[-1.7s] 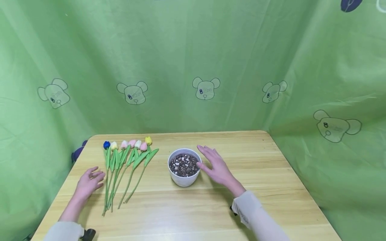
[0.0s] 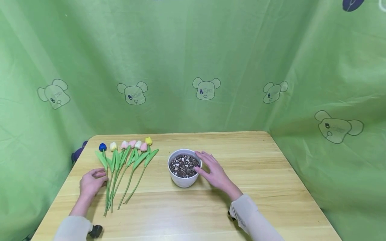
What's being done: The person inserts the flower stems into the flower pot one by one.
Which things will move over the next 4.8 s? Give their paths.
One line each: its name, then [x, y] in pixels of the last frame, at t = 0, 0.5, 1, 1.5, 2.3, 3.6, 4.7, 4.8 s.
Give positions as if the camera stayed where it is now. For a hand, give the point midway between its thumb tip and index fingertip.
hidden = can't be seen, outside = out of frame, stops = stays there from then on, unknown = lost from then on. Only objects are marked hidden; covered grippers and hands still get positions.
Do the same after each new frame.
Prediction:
blue tulip: [107, 169] [107, 169] [106, 166] [113, 160] [132, 146] [166, 127] [183, 121] [184, 122]
left hand: [117, 173] [117, 173] [117, 170] [124, 165] [143, 156] [177, 137] [195, 132] [196, 132]

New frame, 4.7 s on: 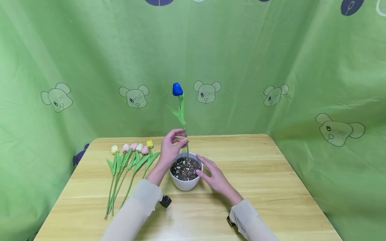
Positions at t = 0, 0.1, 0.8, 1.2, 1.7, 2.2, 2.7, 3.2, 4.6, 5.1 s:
blue tulip: [184, 124] [185, 125] [187, 127] [187, 131] [192, 134] [191, 135] [192, 136] [196, 142] [200, 143] [200, 142]
left hand: [196, 135] [197, 134] [200, 137] [201, 140] [203, 143] [202, 146] [202, 147] [204, 152] [204, 155] [203, 151]

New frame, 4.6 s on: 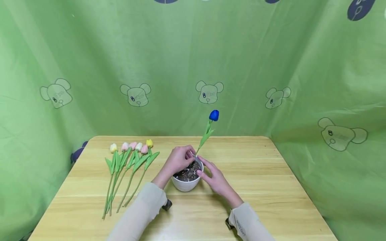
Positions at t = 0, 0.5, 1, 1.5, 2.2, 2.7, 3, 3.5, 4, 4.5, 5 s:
cream tulip: [112, 173] [112, 173] [112, 173] [112, 173] [112, 173] [112, 173] [112, 172] [111, 173] [107, 174] [109, 170] [115, 163]
left hand: [205, 156] [204, 152] [198, 145] [163, 154] [120, 175] [122, 178] [122, 178] [121, 179] [117, 181] [120, 177] [126, 170]

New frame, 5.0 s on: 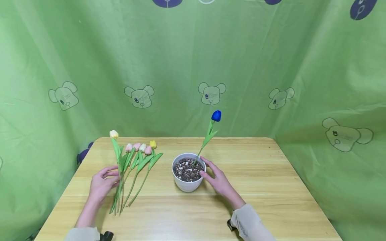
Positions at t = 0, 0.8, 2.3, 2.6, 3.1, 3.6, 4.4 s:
cream tulip: [119, 163] [143, 146] [178, 121] [178, 121] [178, 124] [180, 125] [180, 129]
left hand: [130, 171] [154, 159] [191, 135] [191, 135] [191, 136] [192, 136] [192, 139]

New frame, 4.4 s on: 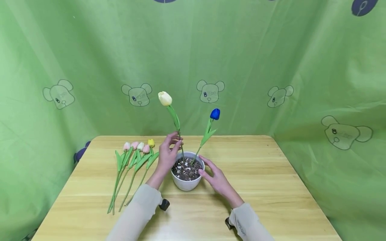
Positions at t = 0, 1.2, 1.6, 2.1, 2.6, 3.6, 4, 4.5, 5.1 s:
cream tulip: [179, 128] [187, 133] [186, 133] [188, 135] [186, 132] [183, 129] [183, 128] [185, 133] [189, 136]
left hand: [191, 138] [196, 146] [196, 147] [197, 148] [196, 146] [196, 144] [195, 143] [196, 147] [197, 148]

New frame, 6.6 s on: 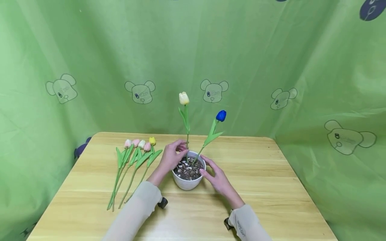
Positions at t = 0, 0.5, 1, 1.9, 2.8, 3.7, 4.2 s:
left hand: [198, 146] [197, 144] [181, 142] [127, 163] [129, 171] [127, 176] [125, 170]

